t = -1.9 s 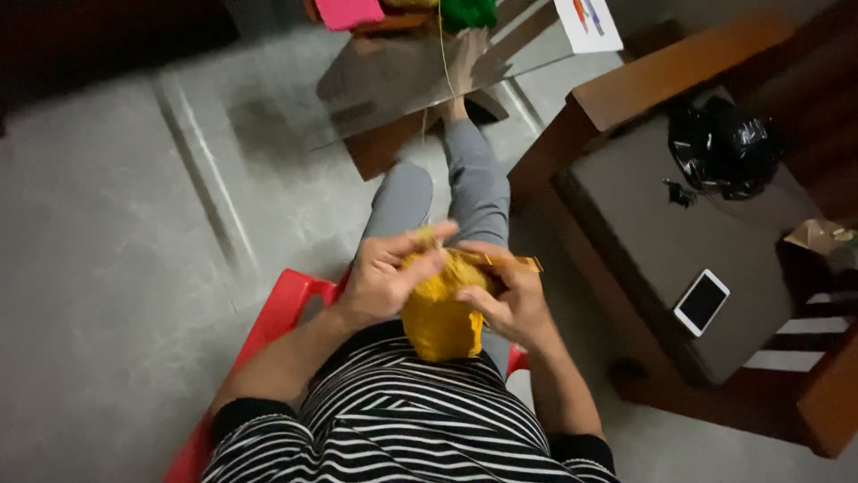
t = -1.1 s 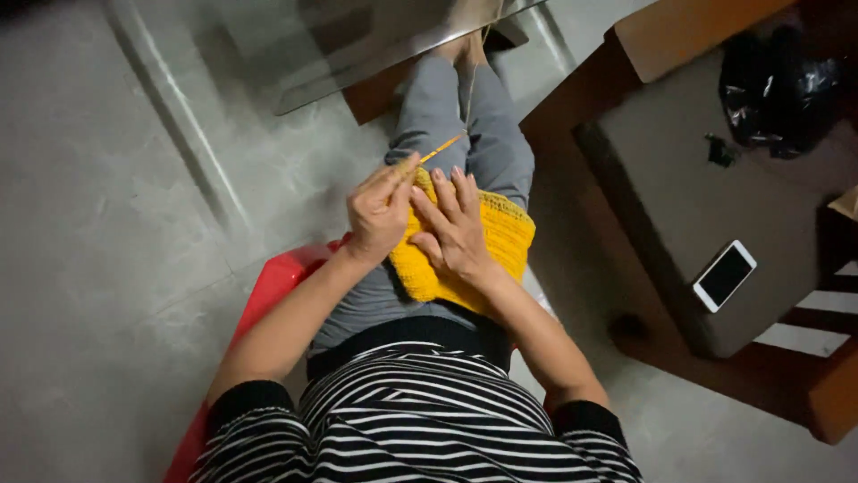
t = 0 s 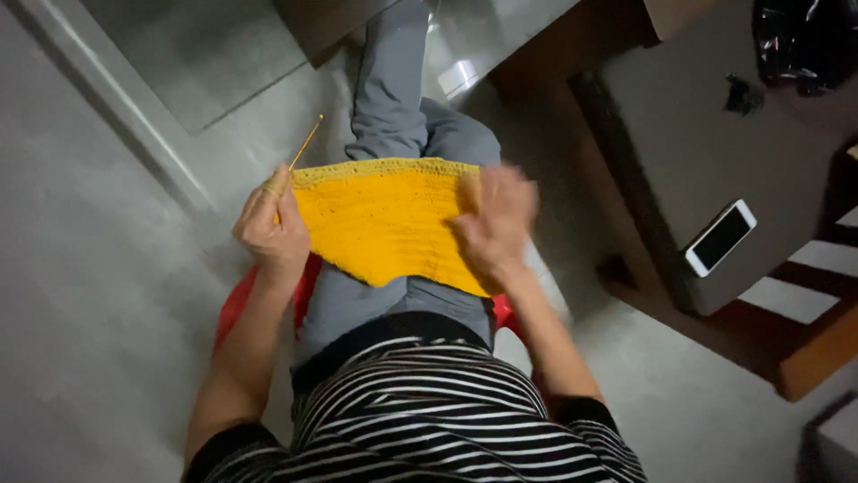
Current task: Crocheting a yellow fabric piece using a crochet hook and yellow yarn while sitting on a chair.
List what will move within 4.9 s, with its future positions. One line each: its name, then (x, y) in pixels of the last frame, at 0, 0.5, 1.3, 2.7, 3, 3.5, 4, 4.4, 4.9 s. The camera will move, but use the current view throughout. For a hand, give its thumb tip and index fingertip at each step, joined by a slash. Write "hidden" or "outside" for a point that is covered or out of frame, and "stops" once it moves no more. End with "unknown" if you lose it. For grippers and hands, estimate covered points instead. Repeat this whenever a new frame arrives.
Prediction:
yellow crocheted fabric: (398, 221) (427, 241) (425, 320) (452, 385) (489, 395) (510, 431) (484, 434) (442, 412) (439, 388)
gold crochet hook: (299, 153) (323, 167) (363, 287) (517, 351) (592, 379) (649, 473) (599, 429) (494, 377) (492, 340)
yellow yarn strand: (272, 189) (292, 199) (409, 263) (333, 274) (345, 256) (316, 287) (364, 334) (401, 370) (389, 386)
left hand: (282, 182)/(284, 168) (304, 191)/(307, 177) (353, 298)/(349, 277) (203, 247)/(201, 246) (198, 233)/(191, 226) (39, 142)/(35, 179) unknown
right hand: (469, 211)/(489, 176) (554, 207)/(547, 213) (447, 322)/(455, 283) (523, 359)/(512, 347) (592, 402)/(581, 382) (615, 460)/(607, 447) (562, 420)/(555, 419) (472, 377)/(464, 374) (477, 346)/(474, 338)

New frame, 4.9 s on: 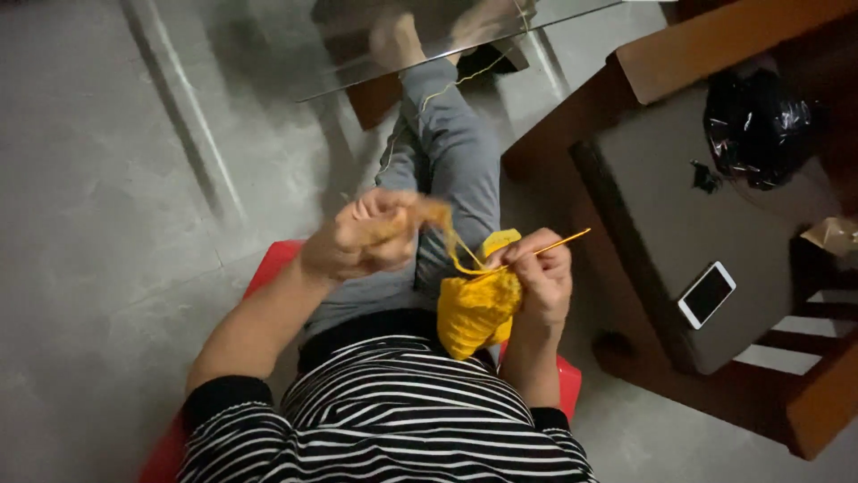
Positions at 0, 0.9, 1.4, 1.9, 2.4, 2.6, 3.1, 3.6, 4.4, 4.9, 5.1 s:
yellow crocheted fabric: (477, 306) (480, 312) (475, 308) (470, 302) (468, 303) (469, 304) (459, 284) (449, 294) (461, 289) (452, 292) (452, 293)
gold crochet hook: (531, 254) (542, 263) (533, 261) (542, 260) (558, 261) (562, 268) (492, 290) (535, 310) (511, 284) (542, 282) (550, 291)
yellow yarn strand: (453, 241) (465, 255) (458, 227) (452, 213) (453, 216) (455, 218) (447, 213) (446, 211) (455, 222) stops
left hand: (416, 235)/(426, 227) (447, 241)/(411, 248) (484, 308)/(448, 162) (473, 283)/(431, 154) (471, 280)/(446, 156) (470, 278)/(447, 160) (472, 265)/(437, 165) (467, 270)/(448, 163) (469, 265)/(457, 186) (467, 271)/(448, 169) (465, 269)/(457, 173)
right hand: (518, 257)/(514, 257) (532, 261)/(525, 264) (519, 259)/(512, 259) (535, 252)/(519, 252) (565, 256)/(542, 259) (561, 267)/(540, 266) (472, 275)/(475, 266) (521, 314)/(503, 288) (483, 262)/(487, 257) (536, 282)/(516, 264) (550, 292)/(529, 277)

